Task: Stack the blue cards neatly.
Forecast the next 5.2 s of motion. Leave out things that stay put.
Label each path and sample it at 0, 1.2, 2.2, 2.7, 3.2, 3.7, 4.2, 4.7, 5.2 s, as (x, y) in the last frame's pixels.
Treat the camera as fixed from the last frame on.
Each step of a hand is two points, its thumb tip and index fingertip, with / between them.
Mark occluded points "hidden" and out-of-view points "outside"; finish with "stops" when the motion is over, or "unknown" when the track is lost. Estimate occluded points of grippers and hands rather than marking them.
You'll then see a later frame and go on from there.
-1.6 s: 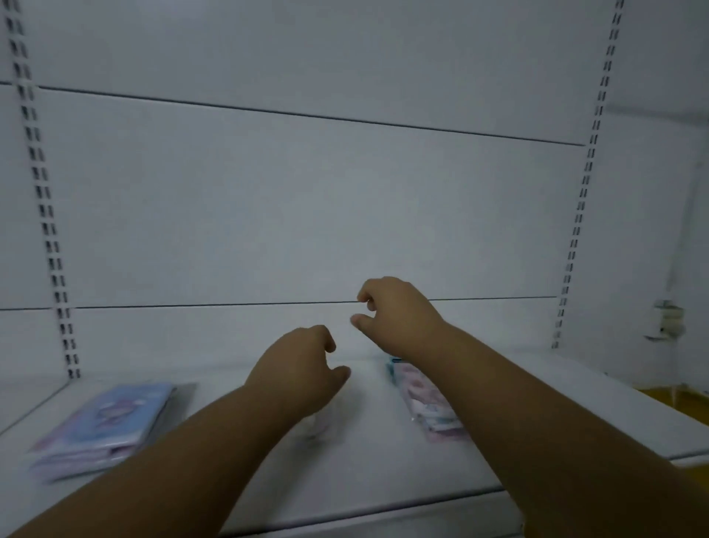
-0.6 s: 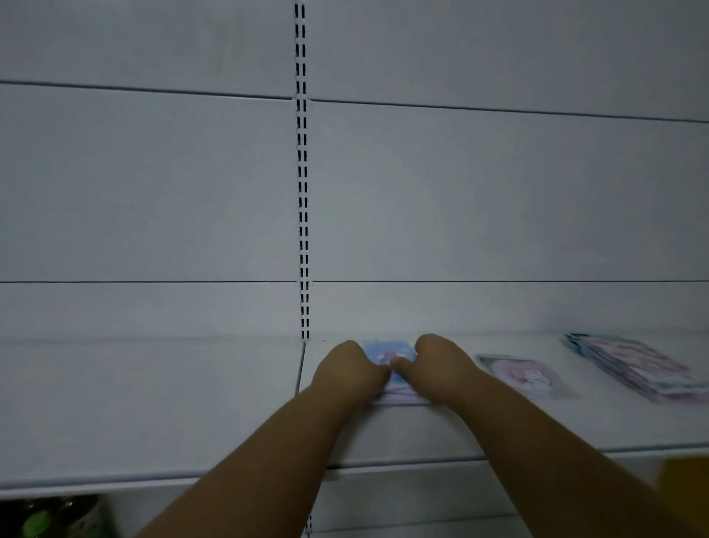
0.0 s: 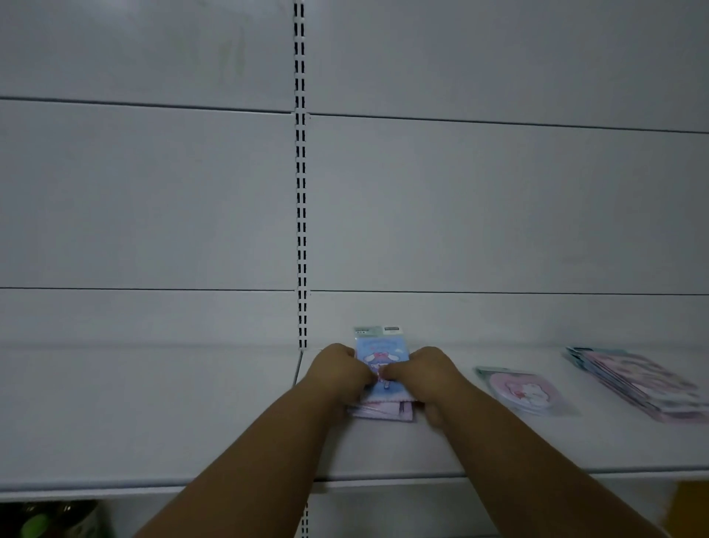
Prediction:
stack of blue card packs: (381, 372) (379, 369) (377, 361) (385, 380) (384, 388) stops
left hand: (370, 378)/(369, 370) (366, 387)/(368, 355) (357, 397)/(355, 372) (368, 391)/(357, 396) (365, 398)/(344, 410) (359, 405)/(346, 413) (361, 401)/(345, 408) (355, 404)/(347, 410) (359, 408)/(345, 414)
right hand: (378, 377)/(388, 374) (379, 391)/(382, 359) (384, 395)/(387, 373) (393, 379)/(409, 399) (411, 390)/(433, 412) (407, 417)/(421, 422) (408, 408)/(423, 414) (411, 413)/(419, 415) (409, 415)/(421, 419)

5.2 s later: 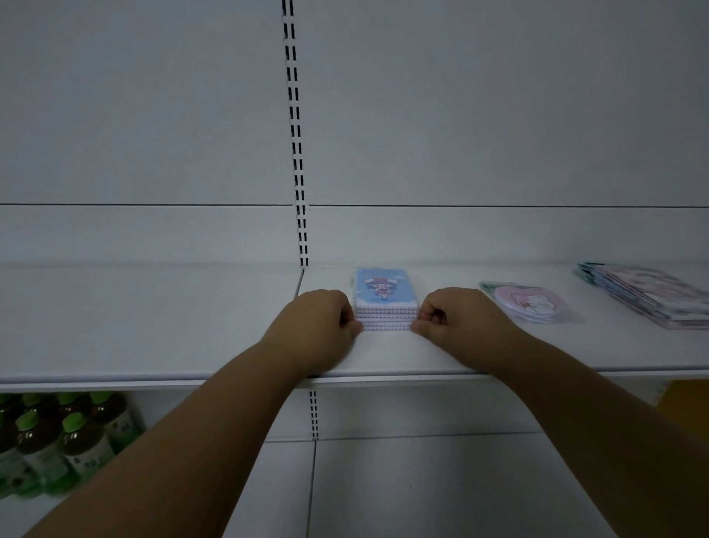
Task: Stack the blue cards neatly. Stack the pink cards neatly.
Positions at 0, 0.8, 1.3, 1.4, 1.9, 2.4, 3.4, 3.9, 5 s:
left hand: (360, 315)/(346, 321) (358, 276)/(347, 297) (358, 272)/(346, 297) (354, 273)/(344, 298) (340, 306)/(338, 316) (361, 304)/(346, 311) (360, 314)/(347, 320) (394, 301)/(378, 311) (502, 321)/(477, 315)
right hand: (410, 321)/(422, 326) (404, 268)/(417, 291) (405, 266)/(419, 290) (412, 268)/(425, 293) (413, 277)/(427, 310) (411, 306)/(423, 312) (410, 323)/(421, 325) (503, 296)/(507, 298) (555, 320)/(563, 324)

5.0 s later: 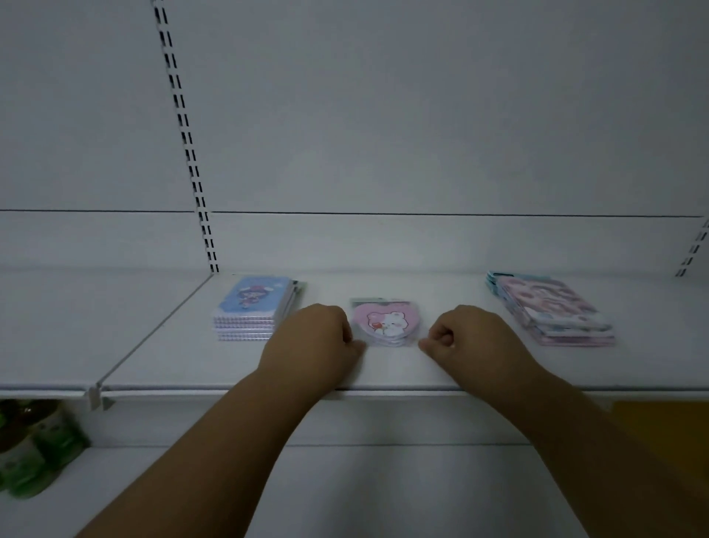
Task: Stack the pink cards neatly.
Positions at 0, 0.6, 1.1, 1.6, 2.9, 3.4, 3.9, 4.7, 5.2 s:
stack of pink card packs: (552, 308) (552, 308) (552, 308) (552, 308) (537, 287) (537, 287) (528, 282) (520, 308) (514, 309)
left hand: (363, 334)/(346, 327) (356, 326)/(357, 323) (357, 332)/(358, 320) (492, 300)/(483, 302) (547, 289)/(528, 271) (536, 311)/(525, 287) (526, 303)/(511, 291) (514, 303)/(482, 326) (490, 328)/(479, 334)
right hand: (420, 334)/(434, 338) (426, 336)/(422, 332) (427, 339)/(423, 330) (577, 278)/(574, 284) (559, 281)/(549, 268) (563, 311)/(556, 284) (559, 298)/(552, 293) (569, 304)/(596, 333) (565, 335)/(578, 342)

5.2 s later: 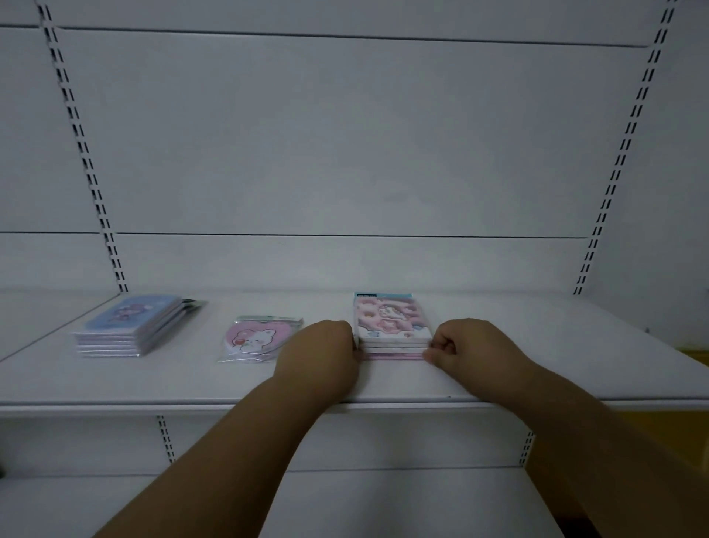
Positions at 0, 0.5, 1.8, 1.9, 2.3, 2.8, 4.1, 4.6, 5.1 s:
left hand: (355, 343)/(347, 349) (356, 342)/(347, 348) (354, 341)/(345, 346) (355, 341)/(346, 347) (356, 340)/(344, 339) (363, 319)/(348, 317) (360, 335)/(348, 342) (349, 340)/(347, 341) (337, 314)/(338, 320)
right hand: (422, 349)/(434, 355) (422, 353)/(433, 356) (424, 355)/(434, 355) (424, 355)/(434, 355) (424, 346)/(437, 349) (439, 297)/(437, 318) (426, 348)/(435, 351) (423, 354)/(434, 356) (442, 305)/(439, 323)

